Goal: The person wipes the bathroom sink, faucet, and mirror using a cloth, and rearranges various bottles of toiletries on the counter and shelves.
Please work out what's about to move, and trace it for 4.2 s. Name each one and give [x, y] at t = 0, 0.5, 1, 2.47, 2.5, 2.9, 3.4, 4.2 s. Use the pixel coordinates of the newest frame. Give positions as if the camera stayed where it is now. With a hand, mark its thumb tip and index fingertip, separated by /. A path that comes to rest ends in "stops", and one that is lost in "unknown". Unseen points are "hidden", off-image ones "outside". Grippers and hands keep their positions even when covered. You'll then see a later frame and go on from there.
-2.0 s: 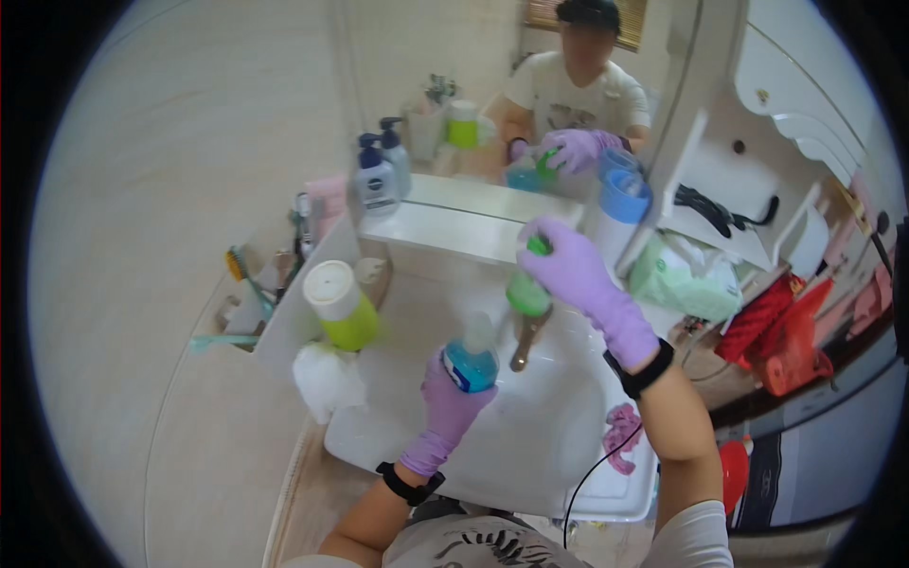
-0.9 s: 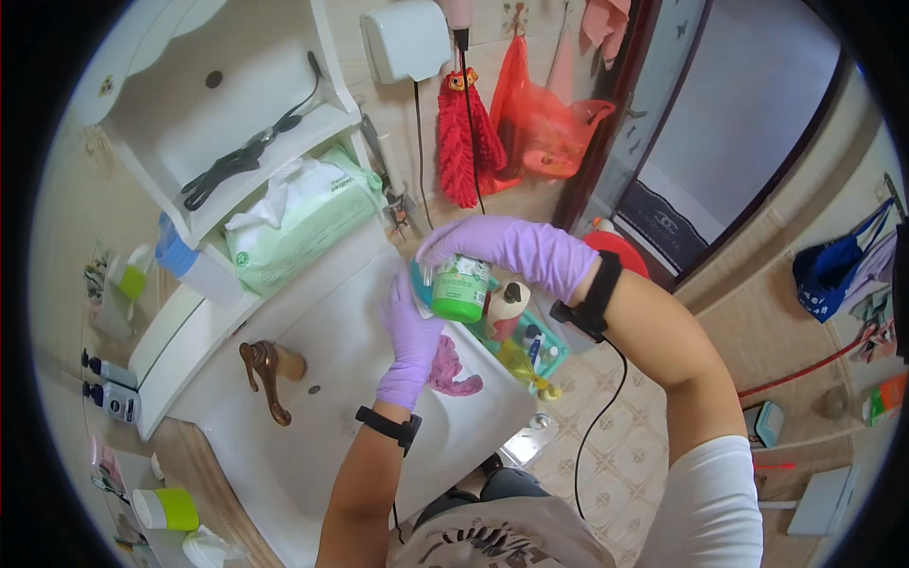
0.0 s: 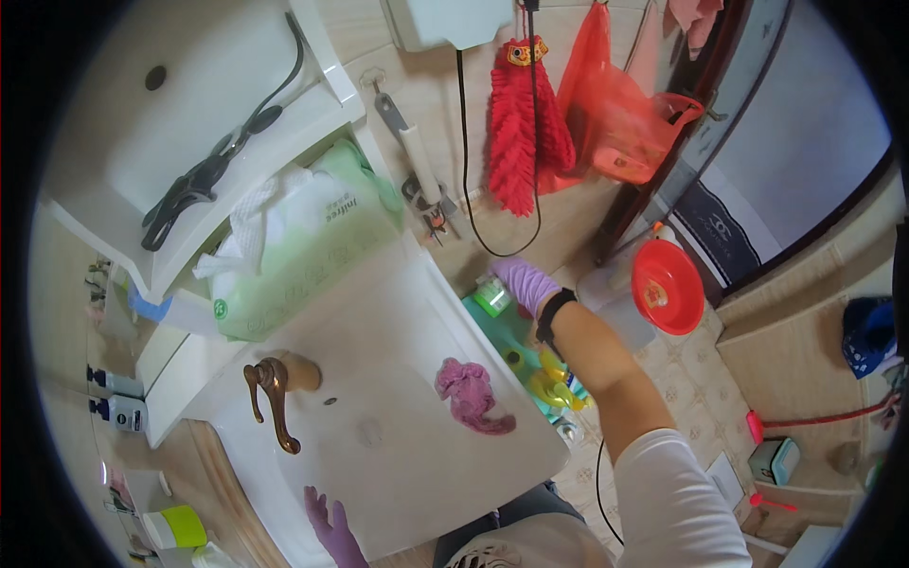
green pump soap bottle: [493, 295] [535, 294] hidden hidden hidden [519, 351] [519, 351] hidden
gray Nivea bottle with dark pump: [125, 413] [125, 413] [125, 413] [448, 466] [455, 466] [573, 408] [593, 357] hidden
left hand: [338, 503]/[308, 483] [363, 500]/[339, 487] [297, 521]/[265, 506] [433, 526]/[415, 503] [446, 523]/[430, 498] [499, 474]/[479, 436] [434, 480]/[420, 456] [400, 520]/[386, 501]
right hand: [493, 272]/[498, 279] [513, 283]/[511, 284] [518, 342]/[519, 341] [408, 553]/[400, 528] [423, 548]/[419, 523] [615, 430]/[623, 413] [601, 335]/[599, 325] [490, 458]/[464, 438]

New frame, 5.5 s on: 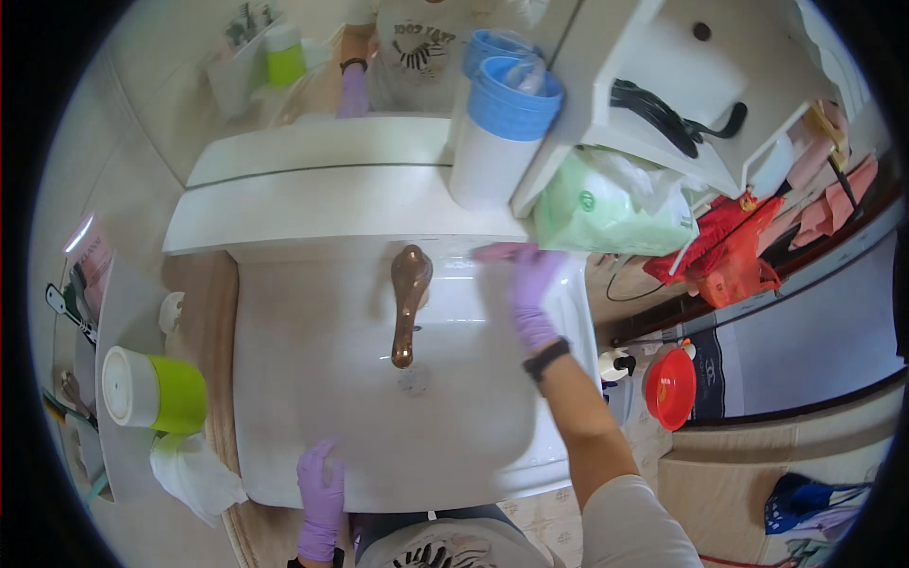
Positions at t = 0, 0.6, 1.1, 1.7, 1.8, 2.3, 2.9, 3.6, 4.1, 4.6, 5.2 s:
pink cleaning cloth: [504, 254] [463, 265] [363, 394] [385, 254] [384, 246] [352, 275] [280, 266] [282, 287] [317, 308] [316, 320] [408, 388]
left hand: [333, 466]/[326, 445] [332, 457]/[325, 433] [330, 381]/[353, 384] [380, 260]/[381, 243] [379, 251]/[378, 235] [359, 299]/[361, 274] [267, 266]/[246, 259] [276, 289]/[268, 279] [314, 324]/[301, 302] [322, 342]/[311, 320] [377, 388]/[387, 379]
right hand: [514, 243]/[520, 238] [469, 263]/[463, 252] [363, 439]/[356, 402] [488, 462]/[482, 448] [492, 461]/[485, 448] [519, 502]/[511, 489] [519, 493]/[511, 479] [498, 471]/[490, 461] [498, 471]/[487, 463] [510, 479]/[499, 469] [365, 323]/[397, 279]

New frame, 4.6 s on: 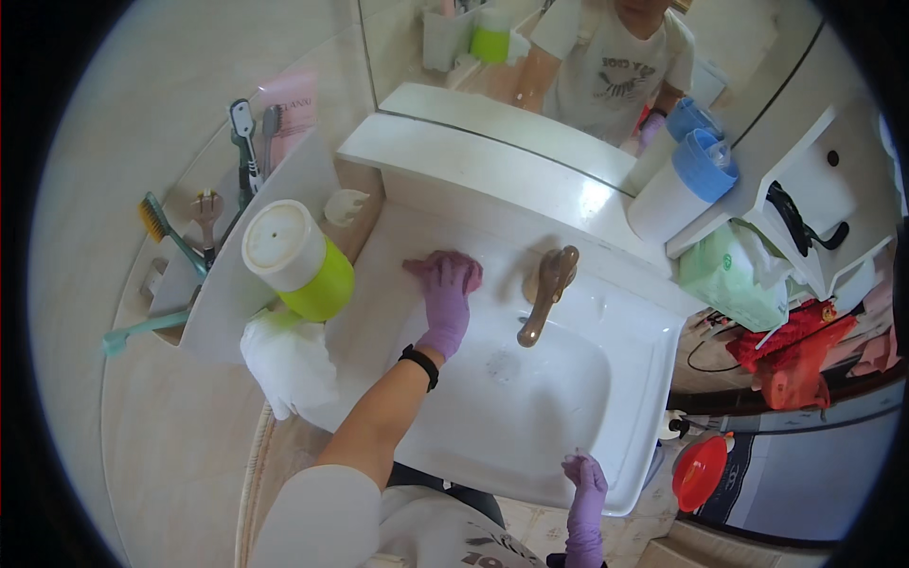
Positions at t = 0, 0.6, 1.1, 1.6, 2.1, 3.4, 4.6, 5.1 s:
pink cleaning cloth: [446, 270] [511, 363] [519, 366] [512, 362] [554, 359] hidden [552, 287] [412, 126]
bronze faucet lever: [565, 270] [557, 260] [567, 248] [550, 258] stops
left hand: [463, 286]/[461, 263] [505, 340]/[511, 339] [514, 347]/[525, 332] [507, 323]/[517, 331] [512, 346]/[513, 344] [414, 377]/[421, 372] [368, 413]/[377, 407] [345, 422]/[355, 412]
right hand: [588, 457]/[579, 447] [539, 275]/[571, 252] [563, 252]/[561, 257] [561, 293]/[580, 274] [580, 343]/[563, 340] [715, 269]/[716, 268] [566, 285]/[563, 271] [386, 138]/[390, 132]

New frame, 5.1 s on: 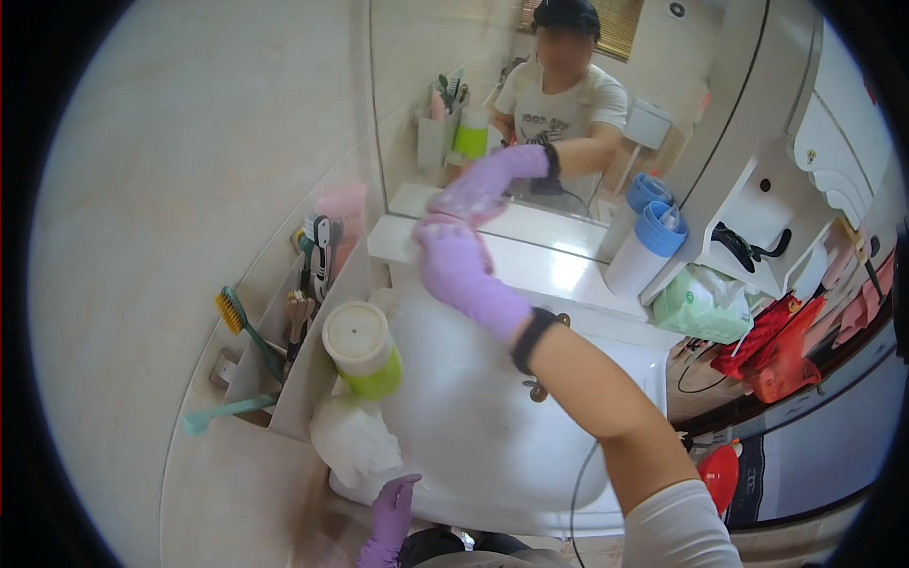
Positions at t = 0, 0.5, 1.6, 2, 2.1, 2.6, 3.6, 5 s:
pink cleaning cloth: [452, 237] [439, 246] [451, 255] [496, 246] [439, 234] [540, 241] [504, 233] outside
left hand: [409, 484]/[416, 476] [380, 484]/[387, 479] [416, 471]/[424, 463] [383, 475]/[392, 470] [386, 474]/[396, 468] [409, 447]/[421, 445] [425, 468]/[435, 462] [341, 489]/[339, 467]
right hand: [433, 248]/[433, 242] [445, 268]/[442, 262] [459, 275]/[441, 270] [475, 261]/[485, 241] [410, 246]/[421, 227] [522, 260]/[516, 237] [503, 238]/[496, 237] outside

